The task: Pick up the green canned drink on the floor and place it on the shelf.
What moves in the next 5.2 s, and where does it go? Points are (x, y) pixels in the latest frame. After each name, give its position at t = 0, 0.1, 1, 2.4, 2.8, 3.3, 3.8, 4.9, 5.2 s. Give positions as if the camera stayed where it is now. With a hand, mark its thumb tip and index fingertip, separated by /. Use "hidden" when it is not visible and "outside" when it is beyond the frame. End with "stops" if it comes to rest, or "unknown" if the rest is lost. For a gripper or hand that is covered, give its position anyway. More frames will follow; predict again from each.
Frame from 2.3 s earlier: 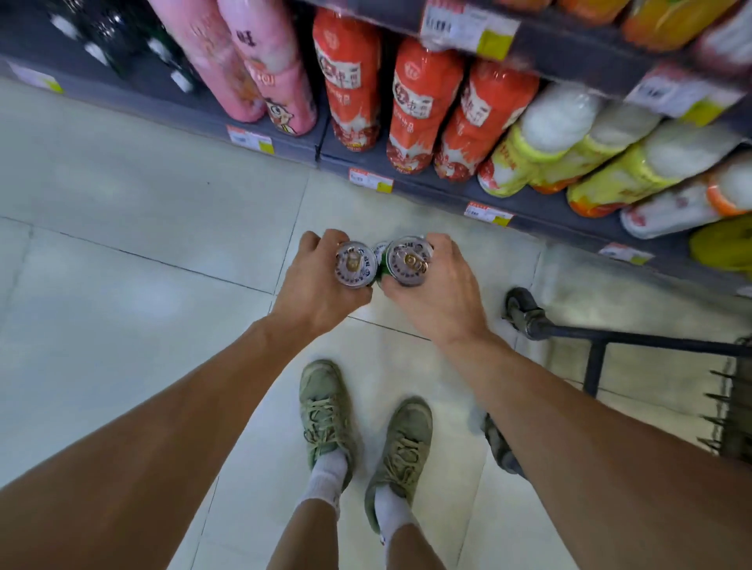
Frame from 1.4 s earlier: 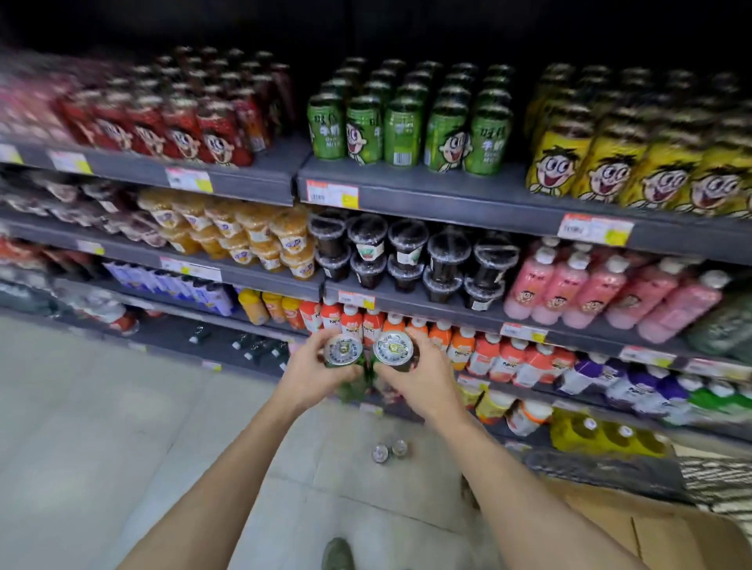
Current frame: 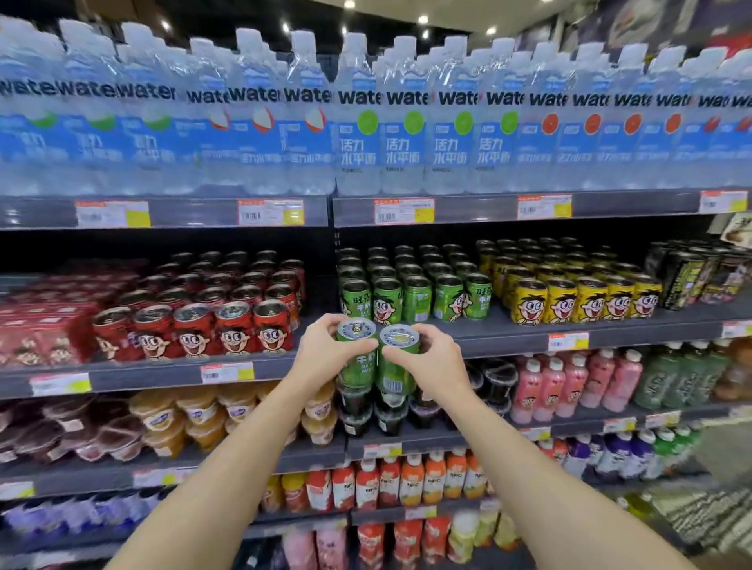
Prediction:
green drink can: (356, 351) (358, 348) (362, 317) stops
green drink can: (398, 358) (398, 353) (396, 313) stops
left hand: (378, 341)/(354, 320) (378, 334)/(353, 316) (379, 303)/(354, 294) (377, 309)/(349, 290) (376, 313)/(348, 293) (363, 333)/(341, 324) (359, 340)/(338, 341) (359, 338)/(338, 336) (358, 337)/(340, 330)
right hand: (385, 348)/(406, 331) (383, 342)/(403, 326) (381, 299)/(398, 291) (381, 298)/(398, 291) (381, 298)/(399, 290) (381, 300)/(400, 289) (381, 311)/(407, 288) (378, 316)/(401, 304) (380, 323)/(407, 321)

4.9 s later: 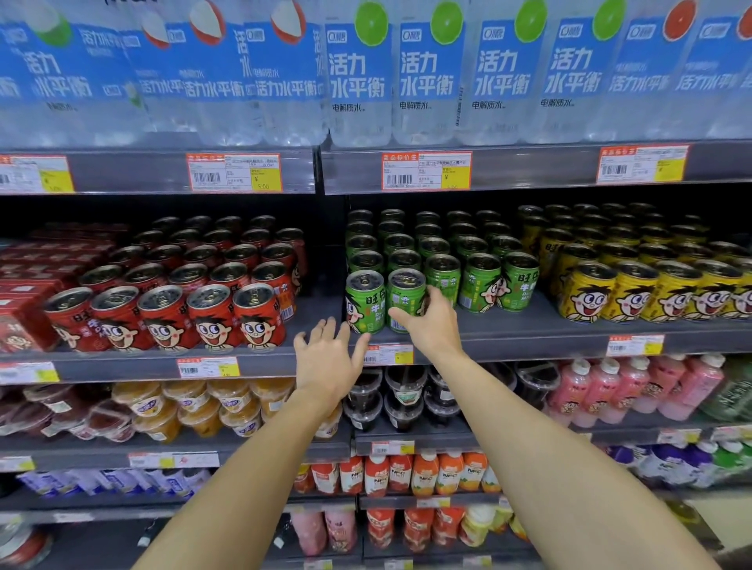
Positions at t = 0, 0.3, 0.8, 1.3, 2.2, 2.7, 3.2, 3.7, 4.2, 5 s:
left hand: (363, 335)/(341, 326) (363, 332)/(344, 320) (364, 367)/(342, 326) (396, 497)/(369, 476) outside outside outside outside outside outside
right hand: (389, 306)/(419, 289) (391, 316)/(425, 311) (396, 371)/(426, 328) (418, 509)/(444, 485) outside outside outside outside outside outside

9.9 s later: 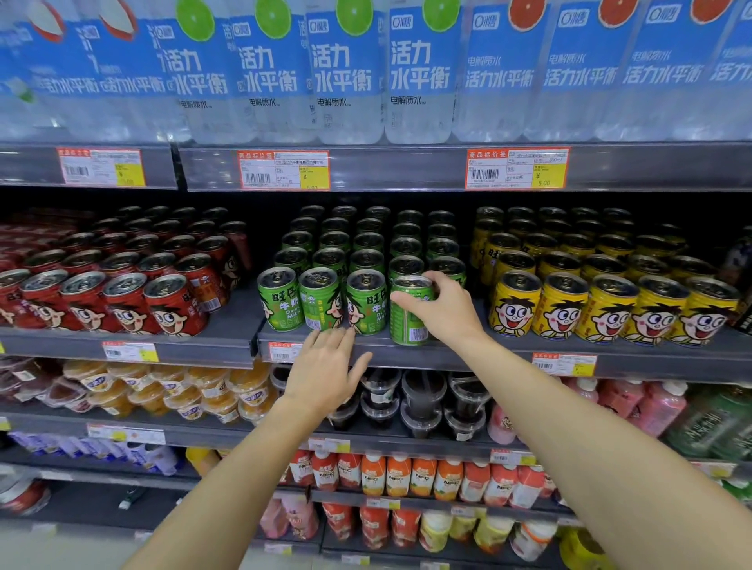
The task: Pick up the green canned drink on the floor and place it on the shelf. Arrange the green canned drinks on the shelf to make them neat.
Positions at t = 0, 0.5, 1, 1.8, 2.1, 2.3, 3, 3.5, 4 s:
green drink can: (448, 270) (448, 270) (448, 270) (448, 270) (448, 270) (448, 270) (448, 270) (448, 270) (444, 288)
left hand: (367, 353)/(346, 338) (371, 374)/(346, 337) (373, 377)/(350, 326) (374, 379)/(350, 327) (375, 382)/(349, 328) (374, 384)/(349, 326) (351, 382)/(350, 325) (368, 332)/(359, 325) (421, 252)/(413, 243)
right hand: (391, 291)/(418, 274) (386, 298)/(411, 290) (385, 299)/(417, 284) (389, 343)/(431, 318) (396, 370)/(428, 328) (399, 372)/(426, 329) (414, 374)/(427, 326) (445, 321)/(455, 294) (436, 276)/(450, 244)

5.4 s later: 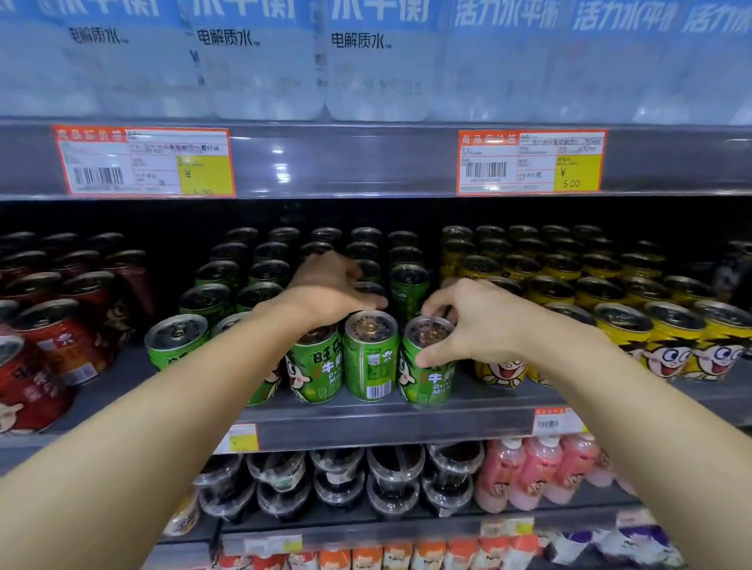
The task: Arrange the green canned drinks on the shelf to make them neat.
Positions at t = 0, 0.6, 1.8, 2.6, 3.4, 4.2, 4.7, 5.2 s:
green drink can: (409, 289) (411, 290) (414, 304) stops
green drink can: (405, 257) (405, 257) (405, 257) (404, 267) (404, 275) stops
left hand: (388, 303)/(361, 273) (385, 272)/(358, 267) (383, 275)/(362, 254) (380, 253)/(357, 252) (378, 253)/(354, 252) (383, 237)/(369, 230) (377, 236)/(360, 237) (378, 241)/(358, 235)
right hand: (411, 360)/(419, 311) (400, 294)/(410, 257) (410, 307)/(403, 281) (389, 268)/(404, 246) (403, 283)/(396, 259) (387, 249)/(393, 229) (392, 245)/(400, 229) (396, 257)/(395, 235)

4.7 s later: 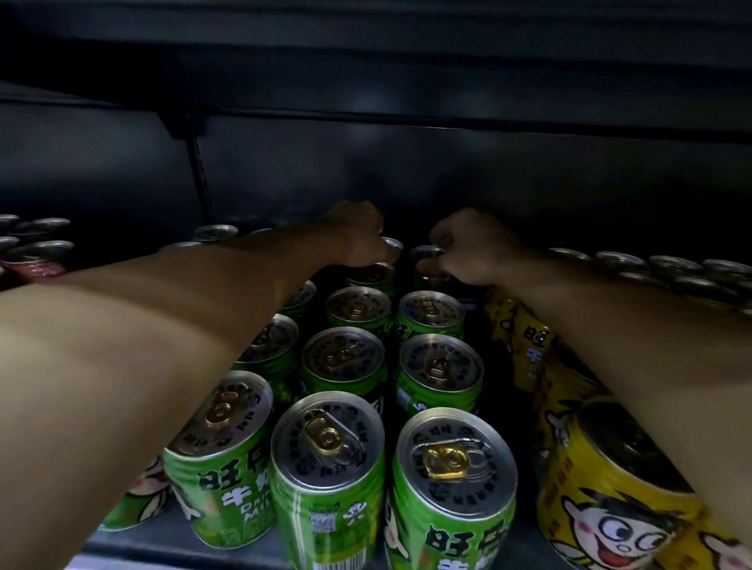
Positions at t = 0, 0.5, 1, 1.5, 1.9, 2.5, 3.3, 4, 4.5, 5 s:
left hand: (397, 251)/(373, 250) (398, 258)/(370, 247) (402, 248)/(367, 253) (297, 254)/(289, 247) (229, 286)/(233, 264) (224, 302)/(229, 258) (241, 255)/(219, 264) (248, 277)/(244, 268) (267, 240)/(256, 237) (278, 249)/(267, 222)
right hand: (416, 265)/(431, 244) (417, 284)/(421, 250) (421, 286)/(420, 259) (345, 264)/(362, 251) (247, 303)/(290, 276) (243, 313)/(287, 276) (279, 274)/(306, 257) (280, 280)/(302, 248) (300, 241)/(319, 229) (309, 255)/(332, 226)

